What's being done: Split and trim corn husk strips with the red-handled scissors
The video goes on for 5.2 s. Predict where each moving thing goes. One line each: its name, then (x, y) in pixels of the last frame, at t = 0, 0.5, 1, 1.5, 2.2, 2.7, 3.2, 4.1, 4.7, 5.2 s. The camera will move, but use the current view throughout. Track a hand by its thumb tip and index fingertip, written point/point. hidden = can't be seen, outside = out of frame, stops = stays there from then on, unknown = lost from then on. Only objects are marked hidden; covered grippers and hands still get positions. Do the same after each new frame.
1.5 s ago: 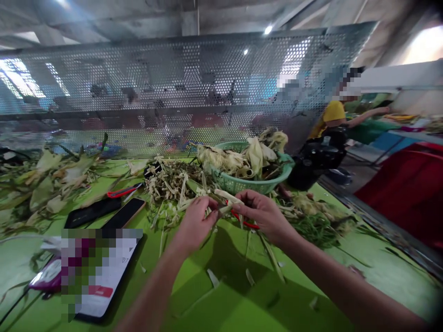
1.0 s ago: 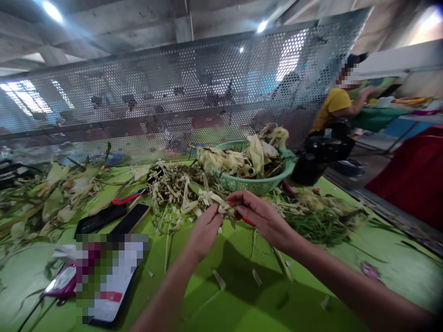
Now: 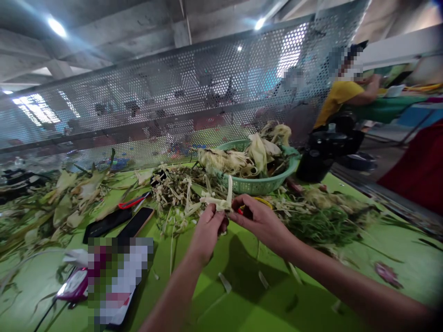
pale knotted corn husk strips: (224, 205) (220, 205) (231, 211) (230, 215) (234, 218) (223, 206) (220, 209) (219, 209) (227, 212) (227, 213)
left hand: (225, 209)/(227, 215) (219, 208)/(221, 214) (236, 220)/(239, 218) (238, 223)/(240, 228) (240, 219)/(243, 228) (223, 207)/(222, 201) (217, 204)/(220, 205) (218, 204)/(221, 208) (229, 213)/(228, 222) (230, 215)/(229, 220)
right hand: (230, 213)/(233, 214) (238, 207)/(244, 215) (234, 208)/(236, 211) (236, 206)/(235, 192) (234, 208)/(232, 206) (229, 220)/(232, 219) (231, 216)/(234, 221) (233, 216)/(238, 219) (235, 210)/(237, 213) (238, 206)/(239, 209)

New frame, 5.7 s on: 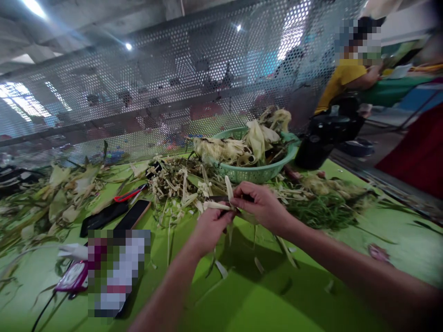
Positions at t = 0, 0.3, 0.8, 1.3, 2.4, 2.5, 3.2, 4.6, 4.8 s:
pale knotted corn husk strips: (229, 206) (230, 208) (218, 196) (217, 200) (222, 200) (221, 200) (222, 200) (225, 206) (217, 201)
left hand: (238, 211)/(240, 215) (241, 213)/(241, 223) (215, 193)/(221, 194) (217, 195)/(218, 207) (224, 200)/(227, 209) (220, 198)/(223, 207) (222, 199)/(223, 209) (226, 210)/(225, 215) (221, 200)/(221, 206)
right hand: (232, 198)/(237, 203) (232, 197)/(235, 201) (224, 204)/(226, 204) (226, 204)/(231, 209) (235, 193)/(234, 188) (234, 195)/(234, 193) (233, 195)/(233, 195) (228, 217)/(224, 220) (233, 211)/(228, 212)

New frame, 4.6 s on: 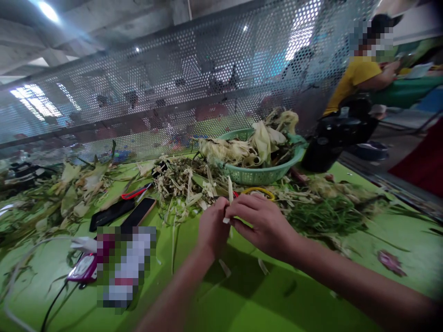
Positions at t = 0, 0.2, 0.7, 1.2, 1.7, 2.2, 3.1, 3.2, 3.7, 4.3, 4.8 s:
pale knotted corn husk strips: (229, 207) (222, 201) (222, 200) (220, 195) (230, 197) (225, 199) (235, 200) (235, 200) (227, 197) (230, 197) (231, 204)
left hand: (231, 211)/(229, 215) (225, 200)/(226, 206) (226, 200)/(229, 198) (226, 199)/(230, 199) (235, 201)/(240, 205) (228, 200)/(231, 199) (239, 209)/(240, 217) (236, 206)/(241, 213) (226, 201)/(228, 210) (232, 205)/(234, 209) (231, 203)/(229, 207)
right hand: (232, 217)/(228, 219) (238, 211)/(233, 212) (238, 207)/(233, 207) (236, 215)/(229, 214) (237, 200)/(239, 203) (235, 203)/(232, 198) (238, 200)/(234, 194) (242, 194)/(238, 185) (236, 205)/(236, 207) (237, 195)/(235, 192) (238, 198)/(238, 199)

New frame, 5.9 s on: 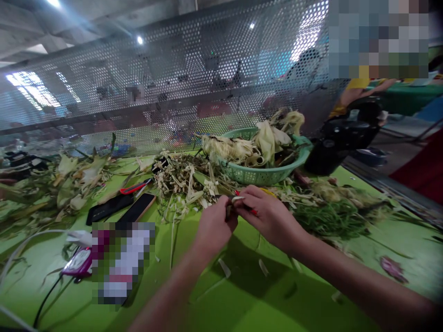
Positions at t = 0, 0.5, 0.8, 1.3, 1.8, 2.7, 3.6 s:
pale knotted corn husk strips: (233, 203) (232, 203) (235, 201) (236, 197) (235, 195) (239, 195) (228, 198)
left hand: (231, 214)/(233, 212) (228, 209)/(238, 207) (231, 205)/(238, 204) (234, 203)/(233, 203) (231, 202)/(231, 204) (229, 204)/(230, 208) (229, 197)/(228, 211)
right hand: (239, 207)/(238, 211) (242, 201)/(238, 205) (243, 199)/(241, 204) (243, 200)/(238, 204) (244, 196)/(246, 190) (241, 199)/(246, 193) (239, 200)/(237, 188)

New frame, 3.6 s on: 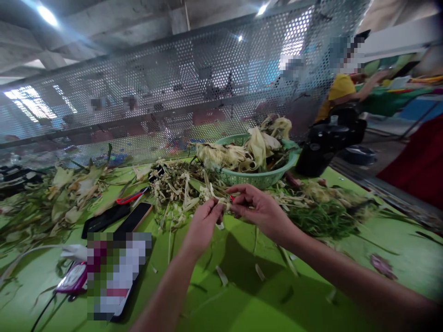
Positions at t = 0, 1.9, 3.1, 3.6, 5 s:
pale knotted corn husk strips: (221, 204) (240, 210) (224, 240) (226, 245) (232, 245)
left hand: (222, 203)/(221, 217) (242, 224)/(247, 225) (222, 244)/(227, 246) (231, 254)/(232, 258) (238, 258)/(242, 258)
right hand: (232, 205)/(229, 193) (233, 202)/(232, 202) (232, 236)/(235, 238) (232, 242)/(233, 240) (231, 247)/(237, 242)

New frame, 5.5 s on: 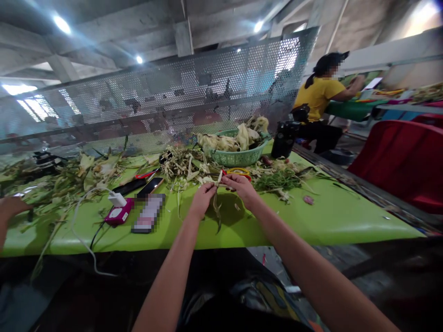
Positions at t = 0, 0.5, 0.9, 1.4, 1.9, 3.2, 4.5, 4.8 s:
right hand: (223, 178)/(221, 180) (220, 183)/(222, 187) (221, 182)/(224, 186) (221, 183)/(225, 186) (221, 182)/(225, 185) (222, 180)/(221, 180) (218, 185)/(217, 186) (219, 185)/(219, 185)

